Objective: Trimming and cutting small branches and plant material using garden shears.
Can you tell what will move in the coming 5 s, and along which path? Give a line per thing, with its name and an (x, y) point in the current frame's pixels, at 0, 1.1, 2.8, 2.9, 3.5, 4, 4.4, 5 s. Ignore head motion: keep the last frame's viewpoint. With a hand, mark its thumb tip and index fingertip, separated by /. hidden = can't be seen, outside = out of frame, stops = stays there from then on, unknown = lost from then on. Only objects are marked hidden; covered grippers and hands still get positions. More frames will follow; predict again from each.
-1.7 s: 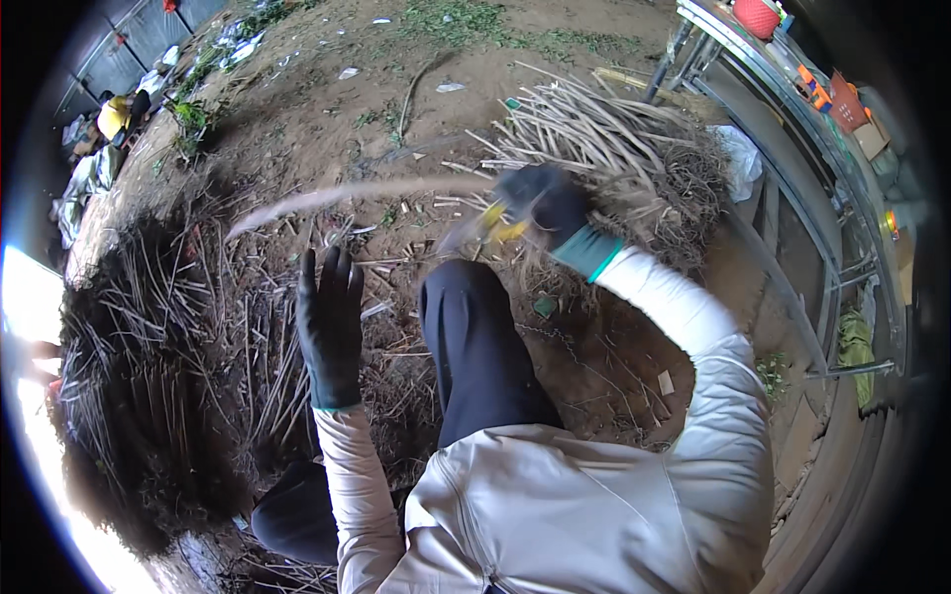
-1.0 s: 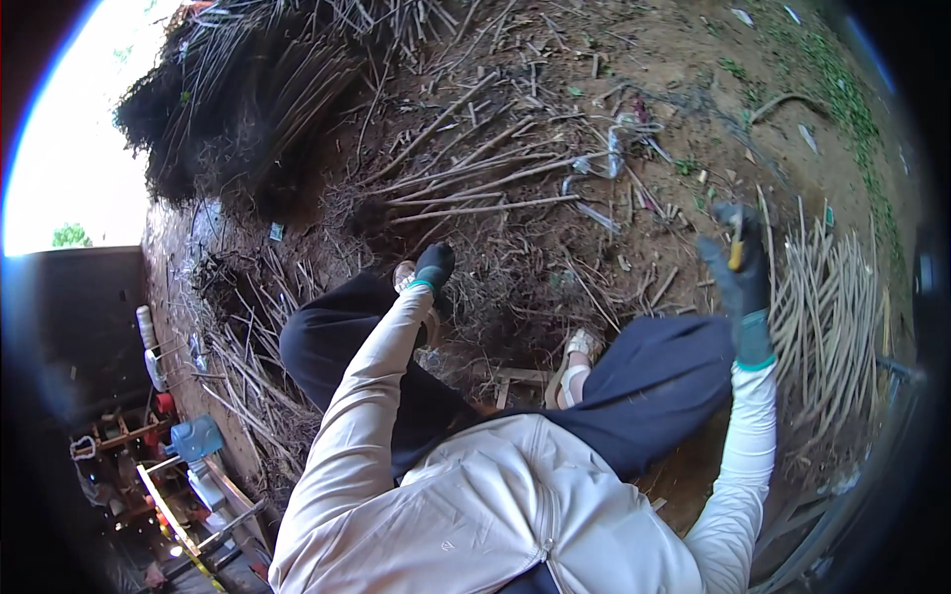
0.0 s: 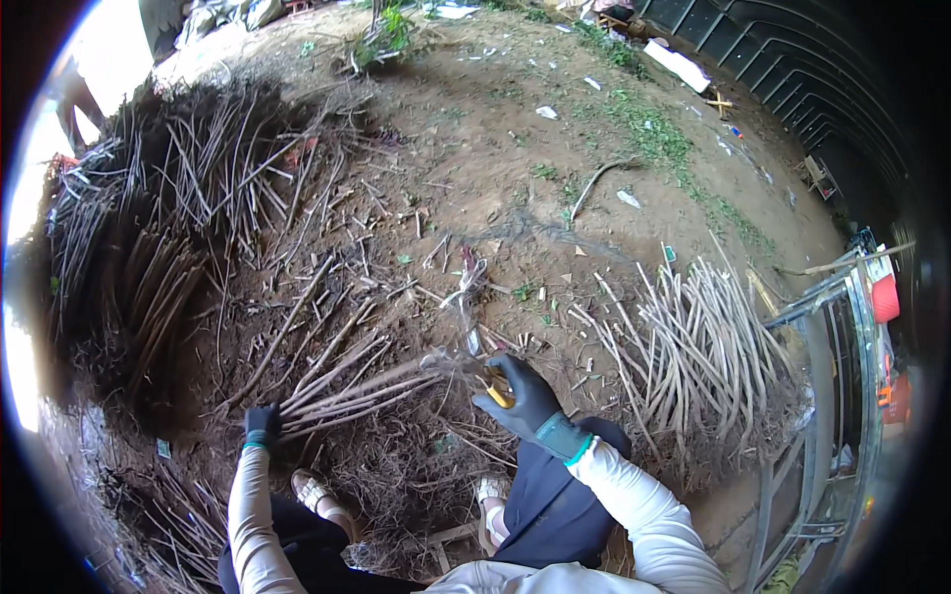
yellow-handled garden shears: (493, 392) (492, 466) (404, 494) (406, 498) (398, 475) (374, 502) (403, 487) (421, 498)
pair of long bare-root saplings: (339, 398) (181, 396) (194, 424) (195, 423) (171, 445) (146, 478) (149, 469) (196, 420)
left hand: (275, 410)/(273, 410) (215, 389)/(224, 401) (217, 405)/(231, 409) (218, 403)/(232, 411) (194, 422)/(214, 435) (155, 449)/(184, 455) (155, 438)/(183, 450) (203, 398)/(228, 399)
right hand: (480, 399)/(495, 368) (473, 484)/(479, 455) (389, 504)/(402, 488) (390, 507)/(402, 490) (409, 506)/(381, 471) (368, 533)/(373, 487) (390, 503)/(393, 489) (406, 506)/(411, 495)

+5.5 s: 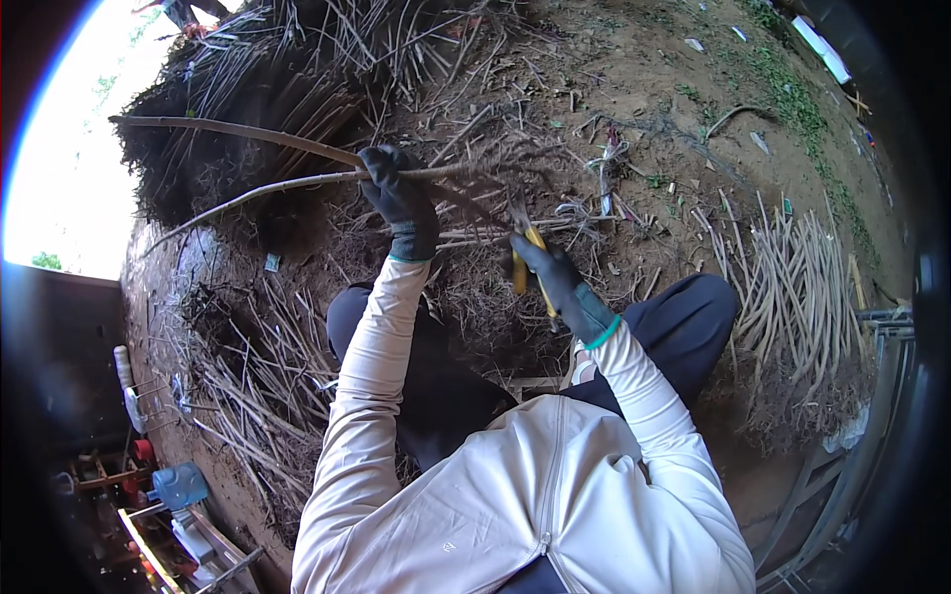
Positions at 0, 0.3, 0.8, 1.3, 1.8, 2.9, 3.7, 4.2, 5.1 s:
yellow-handled garden shears: (529, 241) (534, 255) (547, 274) (550, 289) (613, 335) (792, 264) (768, 269) (790, 288) (623, 277)
pair of long bare-root saplings: (342, 166) (327, 167) (326, 151) (384, 130) (467, 142) (595, 215) (578, 232) (561, 232) (612, 200)
left hand: (367, 151)/(391, 162) (350, 153)/(377, 165) (372, 151)/(382, 155) (426, 153)/(430, 163) (491, 180)/(497, 163) (523, 246)/(530, 226) (521, 267)/(530, 248) (517, 264)/(530, 250) (586, 283)/(576, 223)
right hand: (515, 243)/(515, 251) (517, 252)/(519, 276) (535, 265)/(529, 284) (539, 280)/(532, 301) (618, 348)/(631, 333) (778, 264)/(784, 254) (759, 270)/(773, 249) (779, 280)/(782, 276) (612, 290)/(643, 251)

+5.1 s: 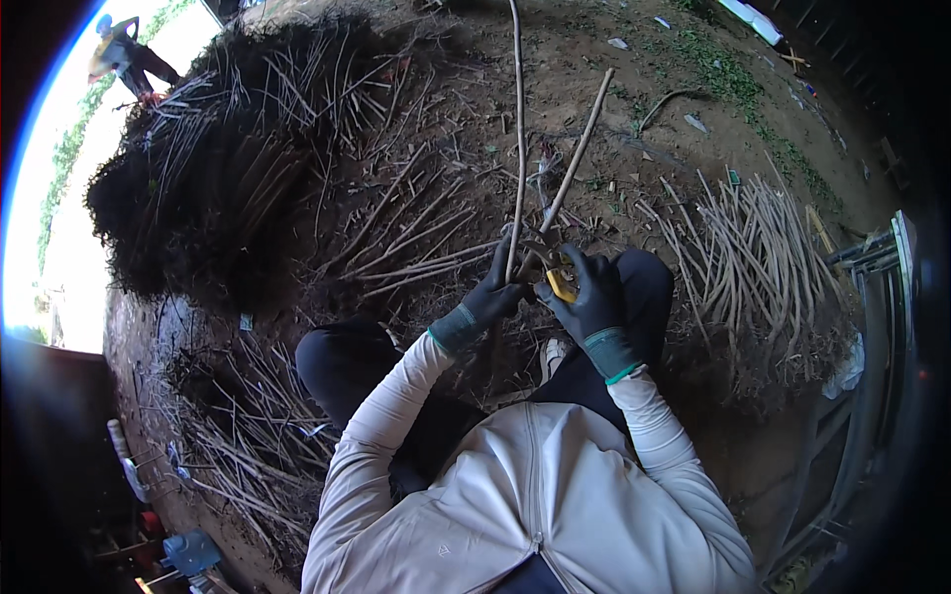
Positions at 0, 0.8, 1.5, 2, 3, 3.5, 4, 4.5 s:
yellow-handled garden shears: (554, 276) (532, 284) (725, 257) (832, 343) (696, 253) (761, 301) (826, 311) (855, 351)
pair of long bare-root saplings: (535, 208) (519, 235) (670, 155) hidden hidden hidden hidden hidden
pair of saplings with bushy roots: hidden hidden hidden (426, 269) (416, 255) (266, 174) (316, 212) (297, 210)
left hand: (523, 289)/(507, 237) (513, 305)/(498, 243) (662, 220)/(640, 170) (473, 339)/(470, 331) (362, 280)/(361, 268) (252, 194)/(250, 181) (320, 218)/(322, 187) (310, 206)/(326, 186)
right hand: (546, 291)/(568, 248) (520, 291)/(517, 293) (717, 266)/(734, 243) (837, 340)/(845, 328) (680, 252)/(695, 233) (771, 308)/(775, 292) (829, 322)/(831, 309) (852, 346)/(861, 334)

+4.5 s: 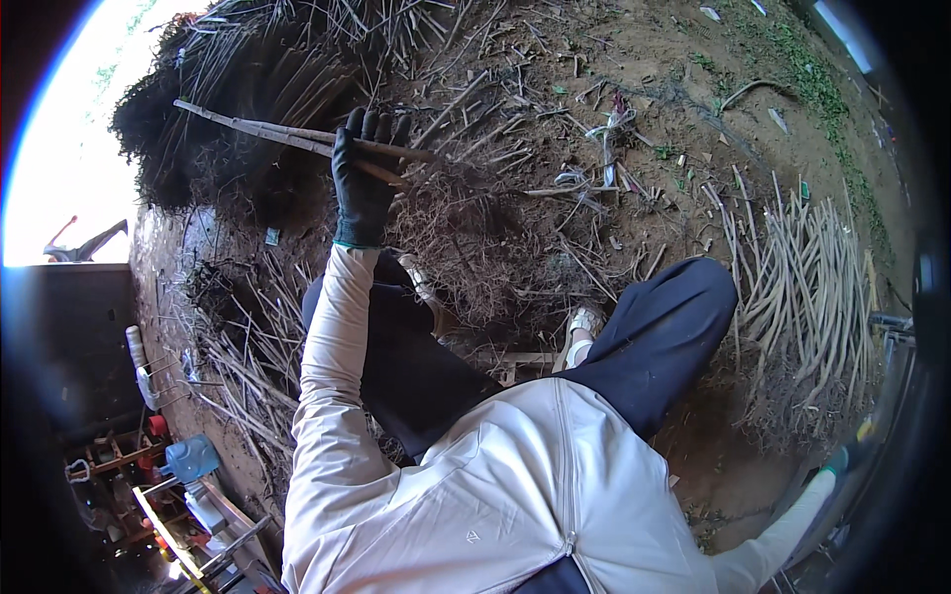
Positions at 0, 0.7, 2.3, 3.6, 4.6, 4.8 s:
yellow-handled garden shears: (865, 429) (554, 242) (483, 253) (540, 258) (628, 271) (711, 260)
pair of saplings with bushy roots: (316, 143) (304, 152) (335, 179) (328, 174) (460, 106) (546, 167)
left hand: (338, 135)/(360, 113) (333, 141)/(363, 132) (338, 158)/(353, 164) (348, 152)/(366, 156) (477, 178)/(478, 177) (511, 212)/(513, 206)
right hand: (864, 423)/(876, 416) (536, 251)/(535, 256) (473, 246)/(469, 264) (525, 257)/(530, 263) (616, 293)/(631, 264) (690, 268)/(722, 229)

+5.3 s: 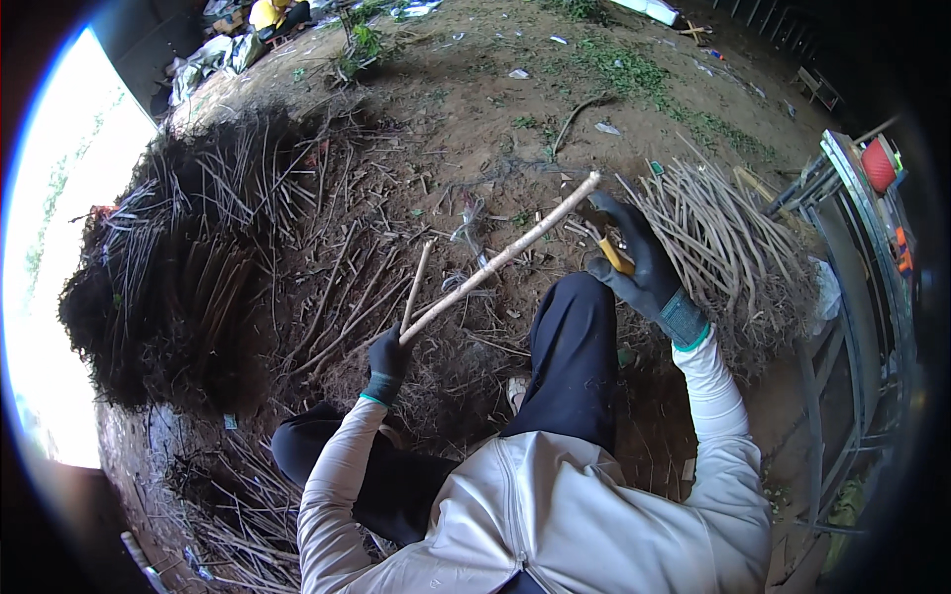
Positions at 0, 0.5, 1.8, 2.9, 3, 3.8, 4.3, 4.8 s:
yellow-handled garden shears: (608, 249) (617, 269) (501, 260) (546, 258) (543, 260) (440, 324) (705, 172) (785, 278)
pair of saplings with bushy roots: (440, 297) (444, 306) (398, 307) (412, 314) (412, 314) (329, 323) (677, 147) hidden
left hand: (414, 335)/(405, 326) (409, 340)/(402, 329) (408, 337)/(430, 340) (418, 352)/(440, 362) (415, 350)/(439, 361) (348, 296)/(365, 291) (520, 215)/(540, 197) (402, 396)/(404, 396)
right hand: (592, 264)/(606, 199) (604, 269)/(612, 267) (491, 271)/(499, 229) (532, 261)/(534, 273) (528, 267)/(529, 277) (445, 295)/(440, 270) (715, 174)/(718, 160) (797, 265)/(801, 256)

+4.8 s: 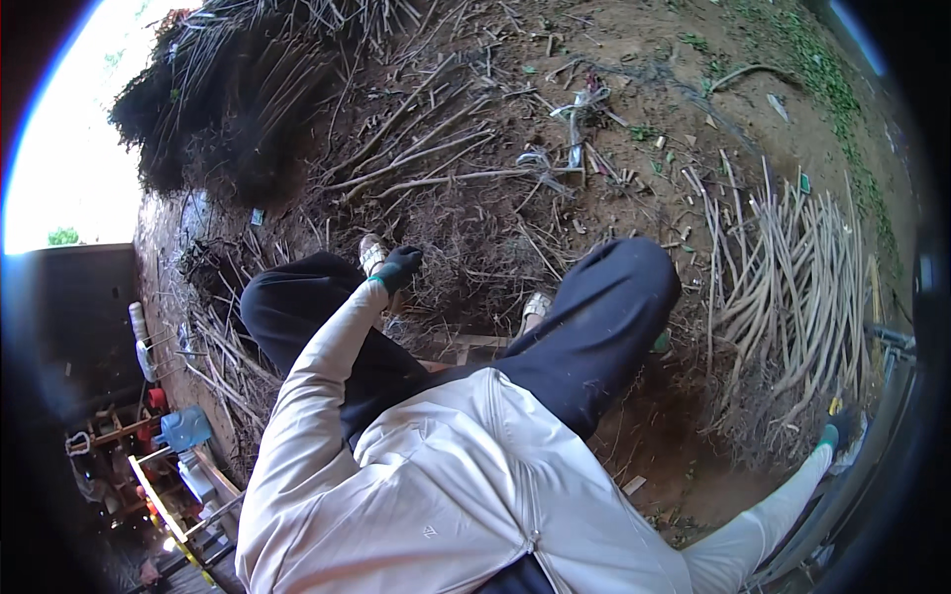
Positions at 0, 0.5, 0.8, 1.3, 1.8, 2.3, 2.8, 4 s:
yellow-handled garden shears: (835, 405) (680, 190) (629, 164) (654, 166) (619, 190) (484, 202) (578, 182) (447, 315)
thick bare-root sapling: (468, 177) (468, 177) (469, 201) (437, 171) (399, 61) (379, 91) (289, 104) (251, 173)
thin bare-root sapling: hidden (444, 169) (449, 180) (428, 157) (373, 64) (380, 95) (557, 86) hidden
left hand: (420, 254)/(424, 254) (412, 202)/(411, 183) (413, 204)/(415, 198) (401, 181)/(400, 175) (373, 147)/(384, 132) (394, 140)/(417, 123) (320, 116)/(324, 107) (279, 197)/(307, 188)
right hand: (851, 408)/(860, 405) (656, 180)/(673, 145) (611, 158)/(624, 131) (630, 164)/(650, 149) (588, 188)/(609, 169) (455, 227)/(461, 216) (537, 180)/(552, 169) (438, 340)/(445, 326)

